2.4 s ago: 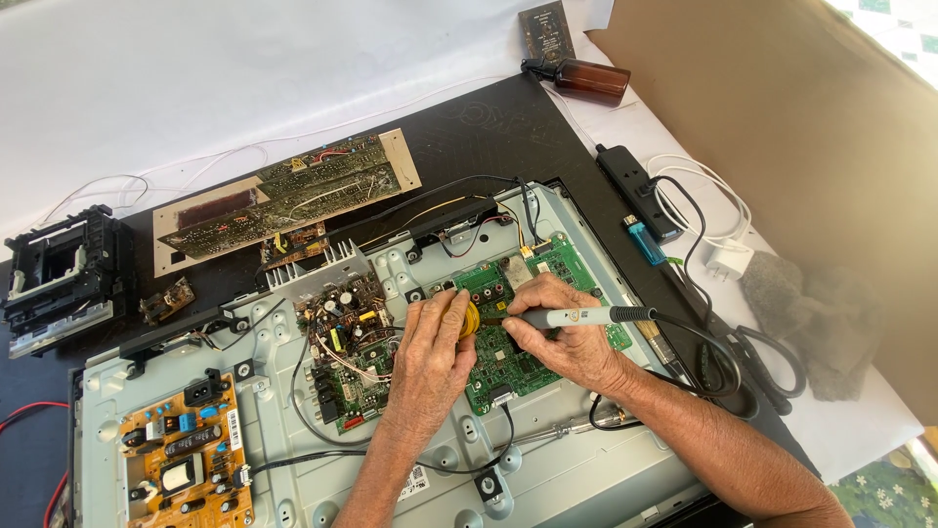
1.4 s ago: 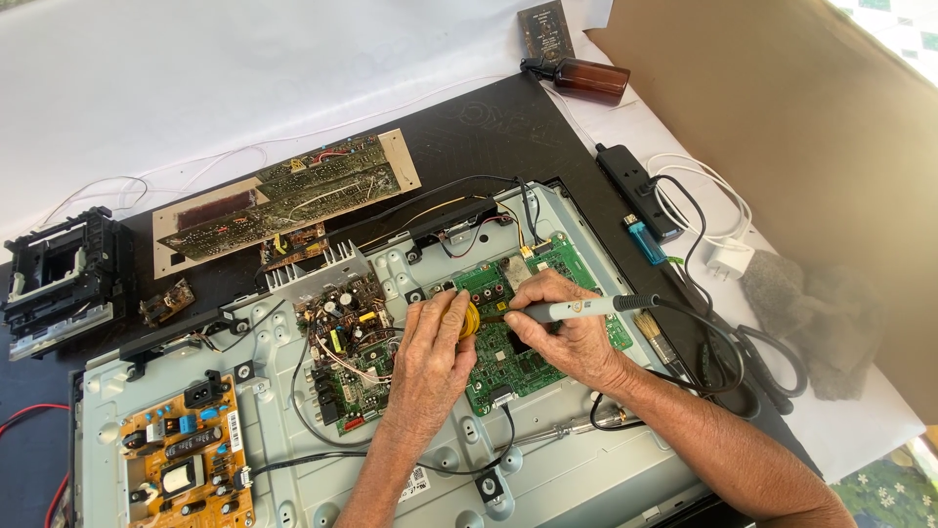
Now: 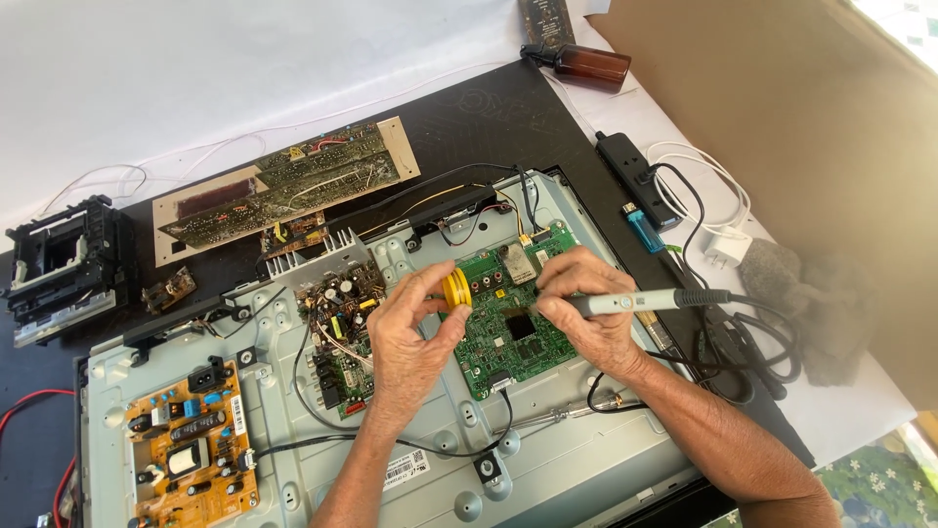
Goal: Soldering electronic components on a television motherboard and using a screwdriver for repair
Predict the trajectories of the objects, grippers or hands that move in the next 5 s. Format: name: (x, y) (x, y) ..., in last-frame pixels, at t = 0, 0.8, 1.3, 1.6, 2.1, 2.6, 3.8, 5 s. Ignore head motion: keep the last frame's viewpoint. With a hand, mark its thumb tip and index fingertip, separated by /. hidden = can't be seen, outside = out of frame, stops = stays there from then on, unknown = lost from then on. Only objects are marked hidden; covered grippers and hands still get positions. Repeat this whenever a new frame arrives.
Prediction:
gray soldering iron: (613, 304) (570, 362) (554, 361) (553, 359) (606, 330) (608, 316) (604, 331) (609, 326)
small yellow solder spool: (456, 290) (474, 304) (475, 307) (475, 310) (467, 320) (477, 330) (472, 335) (463, 333)
left hand: (466, 306)/(452, 259) (482, 314)/(467, 277) (483, 315)/(465, 283) (477, 316)/(470, 285) (484, 338)/(461, 297) (489, 349)/(474, 305) (484, 346)/(468, 308) (474, 345)/(457, 310)
right hand: (535, 294)/(539, 303) (502, 326)/(505, 308) (499, 315)/(506, 312) (503, 310)/(510, 309) (561, 311)/(542, 284) (525, 317)/(525, 290) (544, 344)/(551, 322) (544, 339)/(549, 320)

